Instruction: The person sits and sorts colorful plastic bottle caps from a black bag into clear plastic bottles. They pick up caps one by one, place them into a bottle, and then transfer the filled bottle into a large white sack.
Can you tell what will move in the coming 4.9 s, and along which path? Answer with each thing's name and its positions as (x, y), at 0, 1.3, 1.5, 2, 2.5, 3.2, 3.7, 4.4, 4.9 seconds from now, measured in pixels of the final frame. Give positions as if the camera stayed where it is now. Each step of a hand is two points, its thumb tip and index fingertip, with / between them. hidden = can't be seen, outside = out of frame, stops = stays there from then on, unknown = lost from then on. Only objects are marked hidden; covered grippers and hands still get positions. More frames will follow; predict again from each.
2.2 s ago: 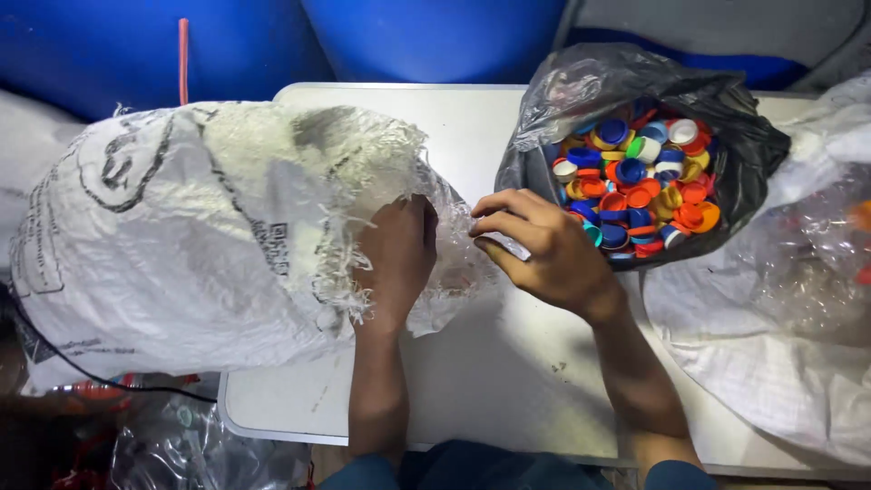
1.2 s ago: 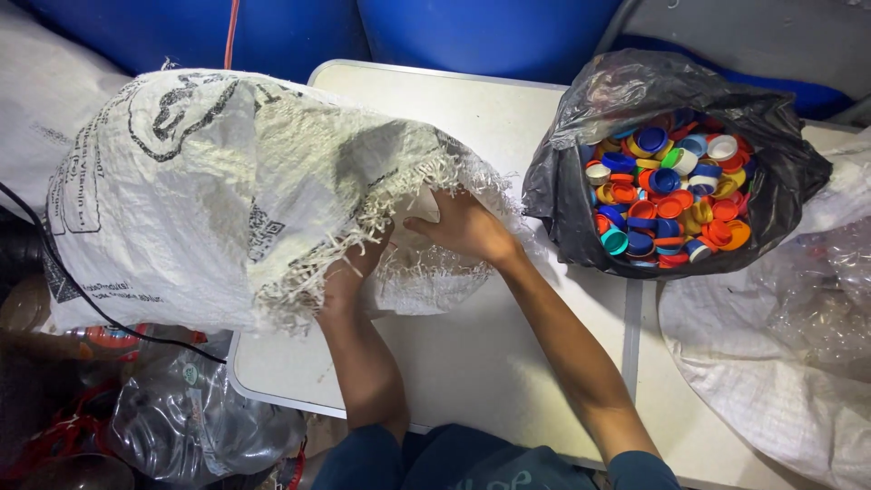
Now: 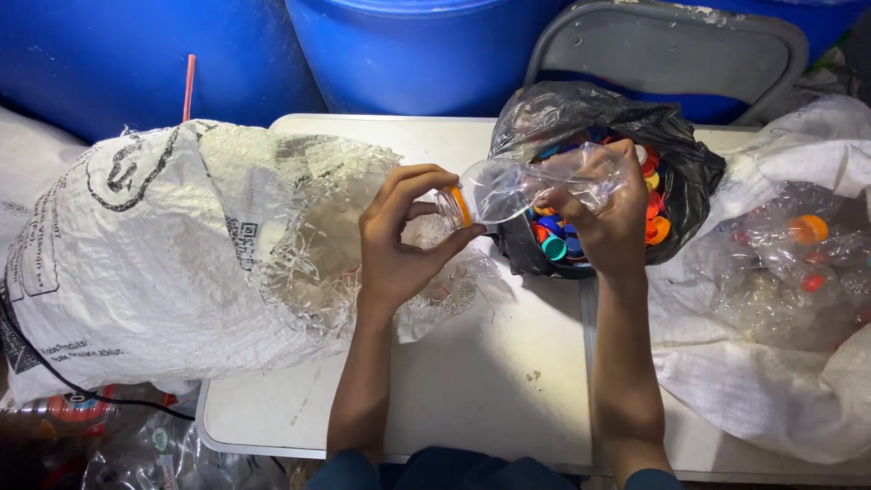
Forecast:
clear plastic bottle with orange neck ring: (533, 186) (450, 217) (455, 217) (461, 221) (460, 229) (494, 230) (499, 216) stops
brown bottle cap: hidden hidden hidden (601, 143) (596, 151) (532, 199) hidden hidden hidden
left hand: (481, 226)/(454, 176) (495, 224)/(446, 158) (497, 223)/(454, 158) (504, 235)/(467, 165) (500, 241)/(469, 170) (527, 250)/(508, 192) (526, 232)/(513, 182) (530, 240)/(518, 187) (527, 242)/(516, 187)
right hand: (555, 190)/(596, 170) (569, 164)/(567, 148) (577, 162)/(582, 144) (598, 153)/(608, 145) (619, 147)/(604, 147) (539, 223)/(540, 175) (584, 162)/(589, 141) (577, 166)/(574, 159) (579, 179)/(601, 129)

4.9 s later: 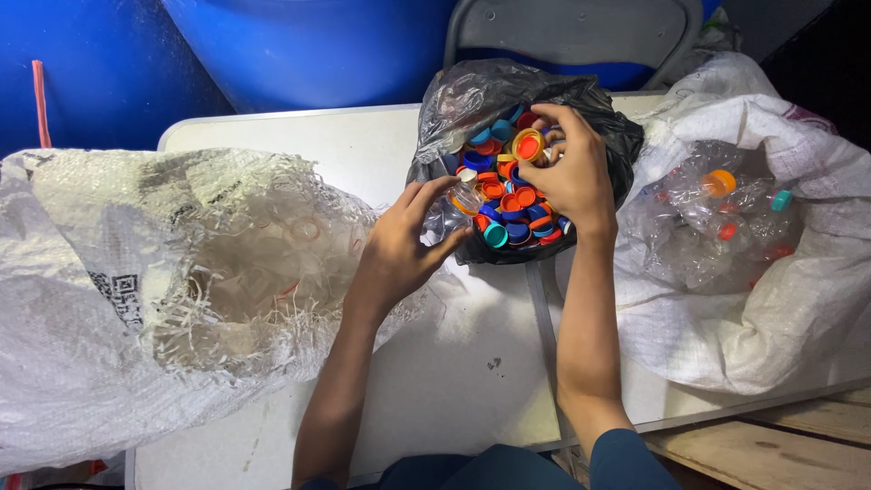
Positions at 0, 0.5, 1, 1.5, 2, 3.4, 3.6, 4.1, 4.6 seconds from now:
clear plastic bottle with orange neck ring: (444, 218) (446, 221) (445, 228) (447, 236) (445, 234) (424, 330) (416, 330) (449, 252) (423, 351)
wide yellow bottle cap: (528, 144) (537, 164) (521, 188) (482, 217) (473, 216) (487, 292) (475, 291) (471, 220) (470, 347)
left hand: (475, 234)/(457, 178) (477, 240)/(457, 181) (475, 249)/(464, 190) (465, 256)/(465, 196) (461, 252)/(463, 197) (478, 351)/(487, 303) (463, 341)/(481, 295) (475, 279)/(450, 216) (436, 378)/(460, 337)
right hand: (518, 161)/(533, 108) (516, 178)/(511, 126) (501, 212)/(495, 150) (474, 254)/(452, 186) (486, 211)/(457, 159) (467, 314)/(494, 263) (454, 309)/(481, 266) (441, 220)/(485, 228) (447, 372)/(492, 319)

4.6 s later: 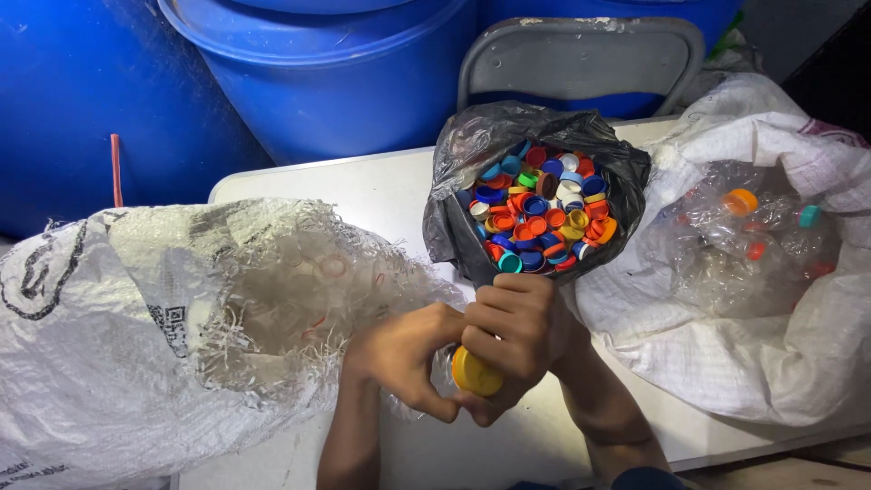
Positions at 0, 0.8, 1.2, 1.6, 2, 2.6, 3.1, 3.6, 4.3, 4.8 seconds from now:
clear plastic bottle with orange neck ring: (438, 378) (454, 277) (528, 249) (857, 287) (832, 280) hidden hidden (719, 281) stops
wide yellow bottle cap: (479, 370) (467, 249) (589, 236) outside outside hidden hidden (767, 272) stops
clear plastic bottle with red neck ring: hidden hidden hidden hidden hidden hidden hidden (379, 292) (400, 288) (424, 288)
left hand: (451, 404)/(472, 363) (475, 282)/(455, 235) (523, 282)/(487, 216) (711, 340)/(726, 313) (676, 372)/(692, 338) (633, 343)/(640, 312) (317, 262)/(325, 252) (332, 283)/(312, 243) (364, 292)/(365, 270) (394, 309)/(381, 290)
right hand: (456, 394)/(497, 342) (439, 250)/(480, 242) (539, 257)/(567, 228) outside (853, 271)/outside (796, 215)/(834, 201) (375, 312)/(356, 288) (428, 307)/(402, 270) (444, 293)/(404, 259) (433, 312)/(407, 255)

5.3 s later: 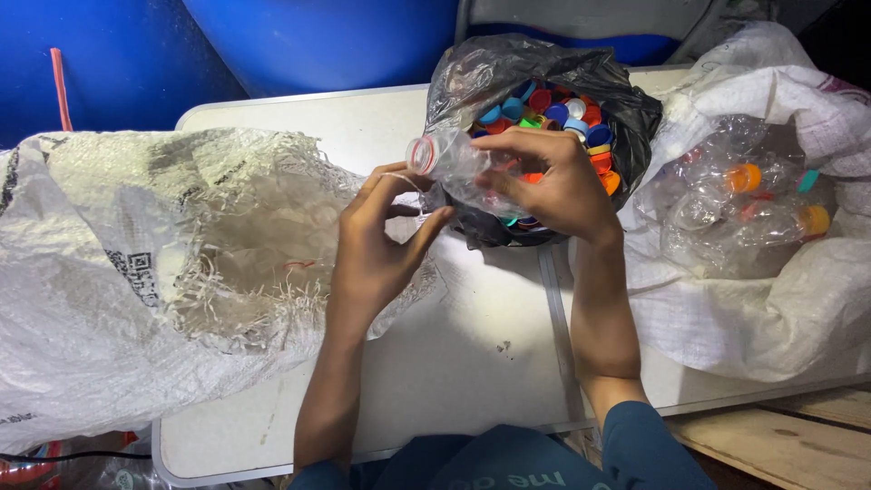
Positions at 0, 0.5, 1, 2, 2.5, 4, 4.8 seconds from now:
clear plastic bottle with red neck ring: (470, 170) (505, 126) (453, 183) (427, 181) (421, 185) (441, 222) (441, 231)
red-orange bottle cap: hidden hidden hidden (524, 181) (521, 174) (464, 199) (477, 211)
left hand: (452, 209)/(438, 170) (355, 293)/(311, 246) (448, 192)/(430, 145) (452, 180)/(430, 147) (447, 182)/(431, 150) (472, 225)/(462, 191) (471, 245)/(458, 218)
right hand: (477, 185)/(474, 145) (512, 147)/(524, 106) (455, 219)/(462, 177) (522, 183)/(522, 168) (513, 190)/(513, 159) (474, 222)/(459, 185) (450, 204)/(478, 207)

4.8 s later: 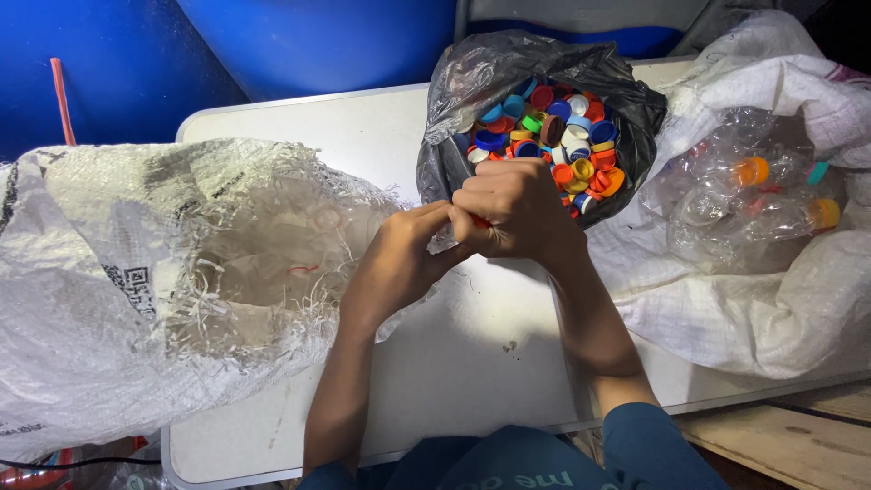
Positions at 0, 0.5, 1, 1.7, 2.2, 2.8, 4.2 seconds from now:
clear plastic bottle with red neck ring: (444, 238) (462, 229) (474, 216) (842, 257) (793, 242) (792, 230) (792, 230)
red-orange bottle cap: (479, 219) (501, 207) (524, 193) outside (860, 233) (849, 208) (849, 208)
left hand: (475, 251)/(461, 224) (461, 220)/(456, 191) (492, 236)/(470, 162) (734, 333)/(771, 297) (711, 284)/(744, 259) (482, 230)/(479, 216) (382, 258)/(353, 163)
right hand: (452, 210)/(481, 213) (464, 169)/(480, 193) (471, 225)/(499, 190) outside (815, 210)/(842, 221) (502, 185)/(543, 190) (462, 235)/(485, 163)

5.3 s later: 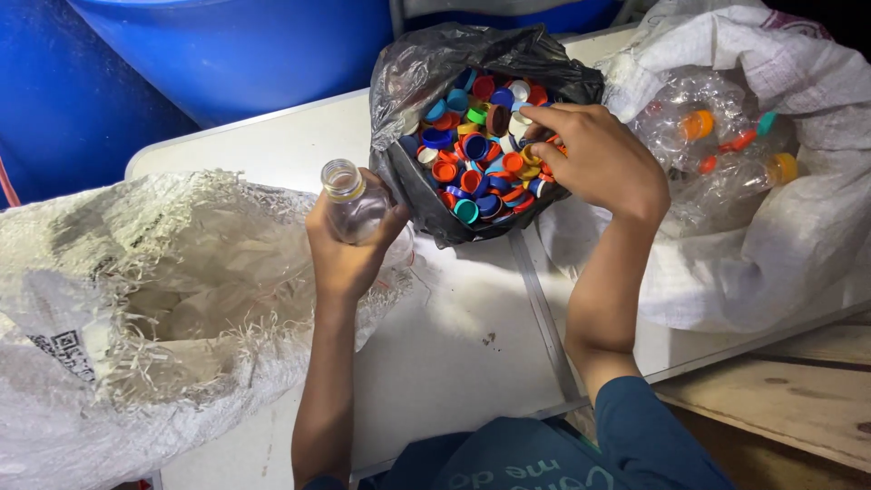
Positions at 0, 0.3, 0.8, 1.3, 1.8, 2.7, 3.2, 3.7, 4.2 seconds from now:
clear plastic bottle with yellow neck ring: (355, 207) (387, 204) (383, 212) (399, 215) (395, 200) (422, 218) (415, 227) (417, 226) (416, 236)
small yellow bottle cap: hidden hidden hidden hidden (537, 159) (448, 182) (433, 189) hidden hidden
left hand: (408, 207)/(381, 187) (430, 214)/(391, 178) (422, 224)/(389, 180) (431, 235)/(399, 186) (430, 221)/(393, 170) (457, 244)/(425, 187) (447, 244)/(427, 207) (447, 244)/(427, 208) (448, 253)/(430, 211)
right hand: (539, 143)/(523, 105) (493, 161)/(477, 139) (453, 167)/(445, 152) (519, 131)/(510, 115) (540, 179)/(530, 133) (463, 204)/(456, 163) (433, 211)/(431, 180) (418, 171)/(444, 195) (417, 192)/(454, 197)

